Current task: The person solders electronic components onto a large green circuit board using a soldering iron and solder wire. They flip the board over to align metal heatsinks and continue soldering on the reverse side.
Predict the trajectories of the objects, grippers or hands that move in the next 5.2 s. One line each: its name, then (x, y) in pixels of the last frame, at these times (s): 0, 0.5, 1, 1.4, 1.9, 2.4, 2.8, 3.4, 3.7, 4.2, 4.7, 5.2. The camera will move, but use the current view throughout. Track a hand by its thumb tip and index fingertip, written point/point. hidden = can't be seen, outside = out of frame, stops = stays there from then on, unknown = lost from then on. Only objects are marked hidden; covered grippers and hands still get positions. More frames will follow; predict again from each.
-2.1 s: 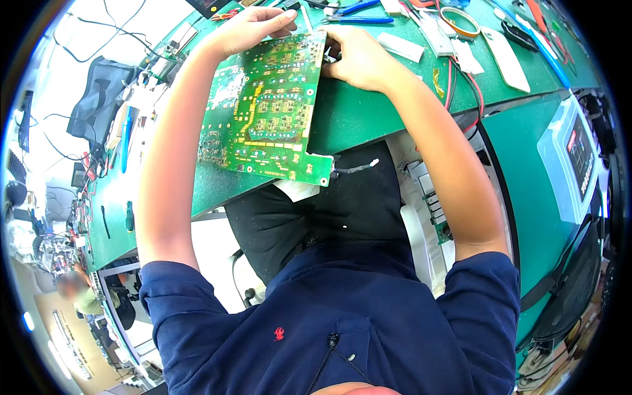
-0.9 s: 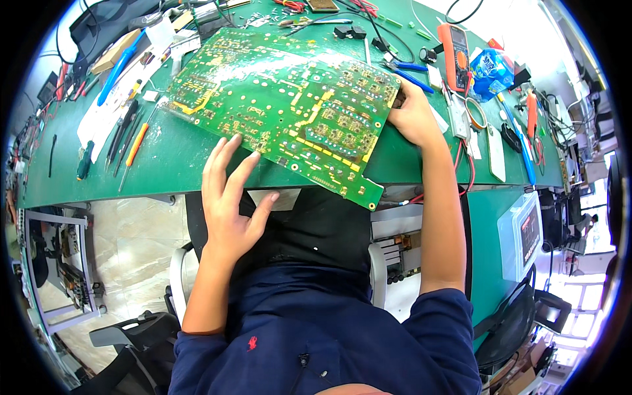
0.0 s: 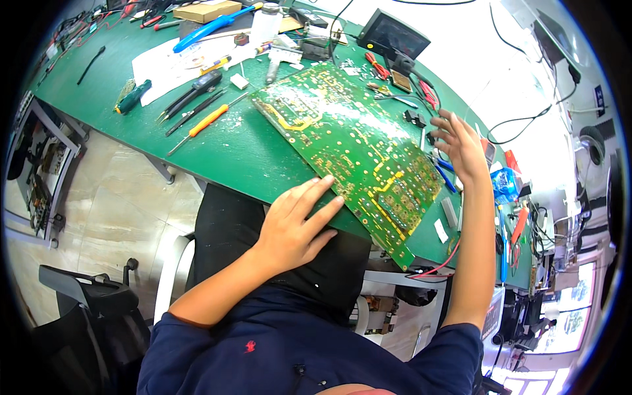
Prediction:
soldering iron with dark handle: (419, 74) (419, 74) (446, 76) (483, 87) (498, 159) (494, 160) (480, 186) (463, 177) stops
thin silver solder wire: hidden hidden hidden (249, 50) (373, 94) (411, 129) (412, 134) (408, 136) stops
left hand: (329, 233)/(342, 198) (314, 235)/(327, 195) (252, 93)/(262, 89) (247, 51)/(250, 47) (362, 88)/(372, 88) (404, 120)/(412, 125) (413, 125)/(421, 129) (398, 123)/(407, 128) (394, 132)/(403, 137) (396, 134)/(406, 139) stops
right hand: (452, 115)/(439, 111) (428, 72)/(423, 76) (463, 79)/(456, 79) (514, 122)/(498, 105) (514, 182)/(511, 169) (499, 168)/(495, 158) (512, 197)/(497, 187) (499, 186)/(479, 178) stops

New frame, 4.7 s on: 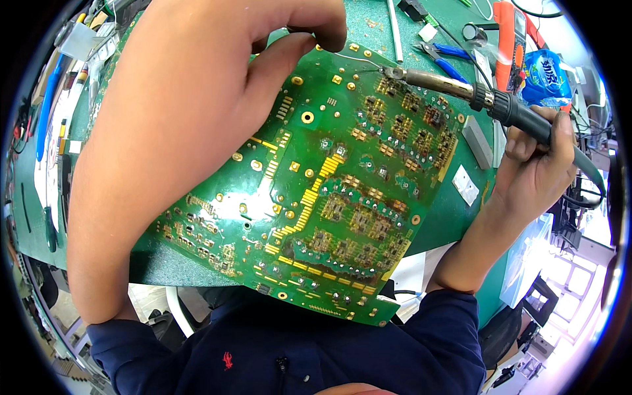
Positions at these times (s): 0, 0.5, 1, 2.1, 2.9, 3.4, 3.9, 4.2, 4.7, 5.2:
soldering iron with dark handle: (501, 106) (502, 110) (502, 119) (503, 116) (502, 110) (501, 110) (501, 109) (511, 105) (504, 107) (509, 104)
thin silver solder wire: (331, 51) (333, 54) (336, 57) (339, 58) (341, 57) (343, 62) (338, 62) (336, 61) (343, 63) (337, 59)
left hand: (291, 63)/(323, 61) (290, 66)/(322, 65) (292, 72)/(322, 67) (293, 76)/(324, 70) (295, 70)/(328, 61) (299, 62)/(329, 52) (304, 57)/(333, 46) (305, 58)/(334, 46) (309, 57)/(331, 48) (311, 53)/(345, 42)
right hand: (568, 120)/(530, 99) (566, 125)/(535, 109) (563, 136)/(535, 128) (561, 139)/(537, 130) (562, 127)/(533, 116) (564, 128)/(533, 115) (565, 127)/(534, 116) (569, 120)/(538, 115) (563, 122)/(534, 109) (569, 118)/(537, 111)

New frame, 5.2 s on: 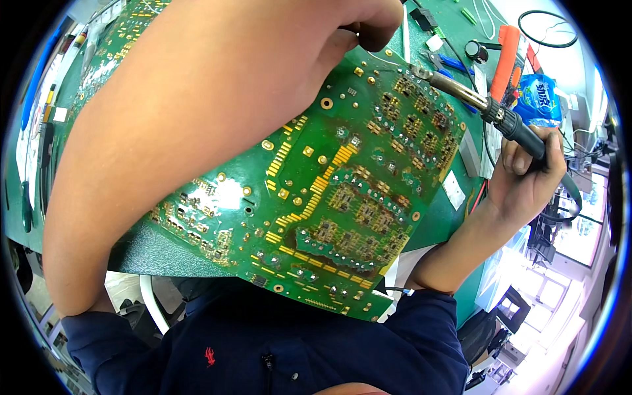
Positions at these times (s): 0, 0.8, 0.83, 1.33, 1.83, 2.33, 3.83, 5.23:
soldering iron with dark handle: (505, 119) (500, 121) (498, 119) (496, 119) (503, 123) (518, 122) (510, 154) (510, 157)
thin silver solder wire: (369, 52) (379, 40) (378, 40) (375, 44) (373, 36) (400, 59) (420, 96) (422, 96)
left hand: (345, 41)/(380, 38) (349, 27)/(384, 29) (348, 26)/(383, 28) (330, 31)/(369, 28) (330, 26)/(373, 24) (360, 20)/(399, 24) (393, 74)/(418, 81) (402, 76)/(426, 85)
right hand: (559, 139)/(530, 129) (555, 137)/(529, 122) (554, 136)/(528, 122) (552, 135)/(525, 120) (555, 137)/(530, 123) (564, 141)/(541, 138) (544, 163)/(527, 145) (547, 163)/(528, 144)

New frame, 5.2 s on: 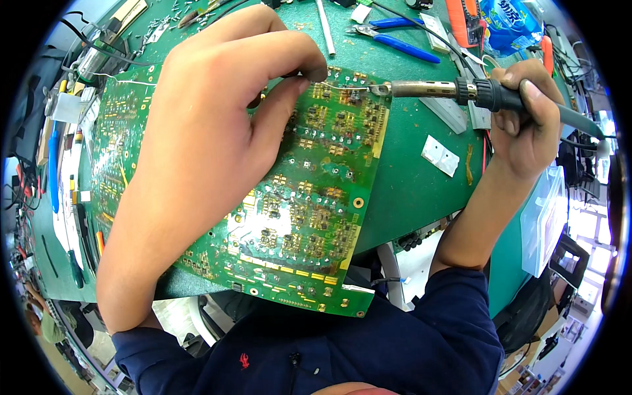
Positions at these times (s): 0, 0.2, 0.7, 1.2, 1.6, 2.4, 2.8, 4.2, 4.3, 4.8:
soldering iron with dark handle: (484, 94) (483, 93) (485, 94) (485, 96) (485, 96) (499, 85) (490, 88) (487, 90) (494, 90) (490, 78)
thin silver solder wire: (319, 83) (319, 83) (321, 83) (322, 83) (322, 80) (313, 72) (318, 76) (317, 72) (316, 67) (304, 59)
left hand: (290, 76)/(317, 71) (294, 87)/(320, 81) (300, 79)/(327, 74) (294, 90)/(320, 82) (286, 78)/(311, 72) (302, 68)/(324, 54) (280, 83)/(289, 71) (287, 74)/(296, 62) (284, 73)/(293, 61) (276, 62)/(285, 49)
right hand: (531, 81)/(499, 69) (532, 85)/(499, 71) (531, 84)/(500, 71) (533, 90)/(502, 75) (535, 91)/(503, 74) (544, 78)/(513, 63) (536, 75)/(505, 67) (537, 79)/(503, 67) (541, 79)/(508, 65) (536, 71)/(500, 49)

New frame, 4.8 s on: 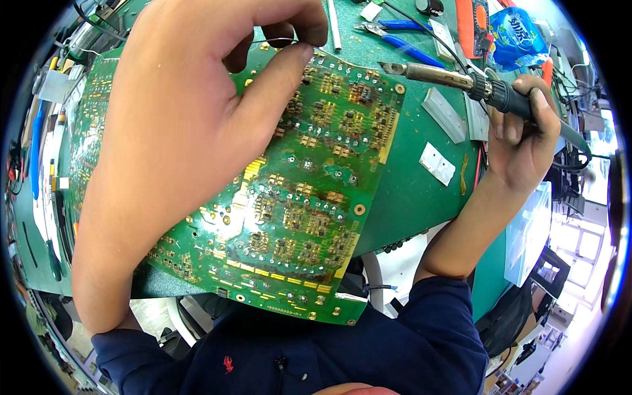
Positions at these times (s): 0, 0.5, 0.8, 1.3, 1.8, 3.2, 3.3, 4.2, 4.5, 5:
large green circuit board: (215, 166) (215, 166) (215, 166) (215, 166) (215, 166) (215, 166) (215, 166) (168, 191) (166, 181) (165, 165)
soldering iron with dark handle: (499, 94) (509, 50) (519, 45) (515, 55) outside outside stops
thin silver solder wire: (316, 48) (280, 0) (264, 40) (278, 42) (277, 46) (288, 48) (285, 44) (242, 19) (251, 22) (235, 22)
left hand: (285, 48)/(298, 35) (254, 19)/(260, 10) (262, 22)/(248, 19) (273, 41)/(263, 44) (271, 48)/(262, 46) (286, 49)/(266, 51) (282, 48)/(265, 47) (233, 21)/(197, 38) (239, 24)/(205, 36) (218, 17)/(187, 36)
right hand: (543, 93)/(510, 67) (560, 89)/(521, 48) (553, 79)/(520, 37) (518, 47)/(492, 23) outside outside outside (398, 70)/(382, 61) (434, 127)/(370, 106) (379, 93)/(392, 59)

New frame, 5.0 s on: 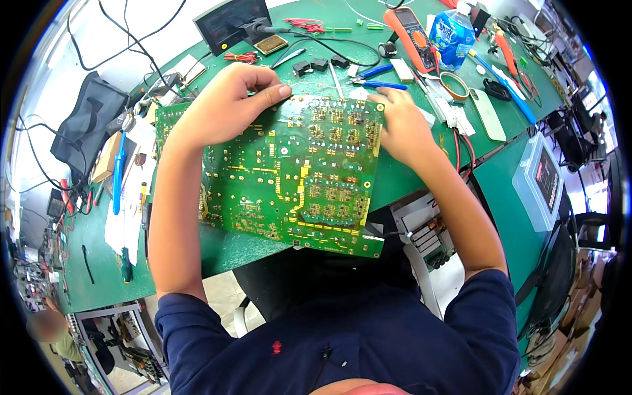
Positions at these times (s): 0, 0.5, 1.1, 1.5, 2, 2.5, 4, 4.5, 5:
large green circuit board: (259, 166) (260, 174) (245, 173) (264, 187) (258, 213) (245, 264) (272, 280) (270, 273) (277, 274)
thin silver solder wire: (292, 92) (277, 96) (234, 116) (202, 163) hidden hidden hidden hidden hidden
left hand: (288, 90)/(271, 99) (294, 106)/(271, 106) (245, 143)/(208, 129) (260, 201)/(224, 122) (266, 243)/(240, 150) (257, 270)/(241, 212) (296, 324)/(299, 313) (297, 325)/(295, 308) (298, 323)/(293, 324)
right hand: (371, 117)/(371, 95) (354, 140)/(348, 116) (340, 148)/(330, 91) (343, 193)/(335, 119) (339, 209)/(322, 138) (332, 267)/(322, 213) (357, 287)/(345, 287) (362, 276)/(352, 277) (388, 299)/(383, 271)

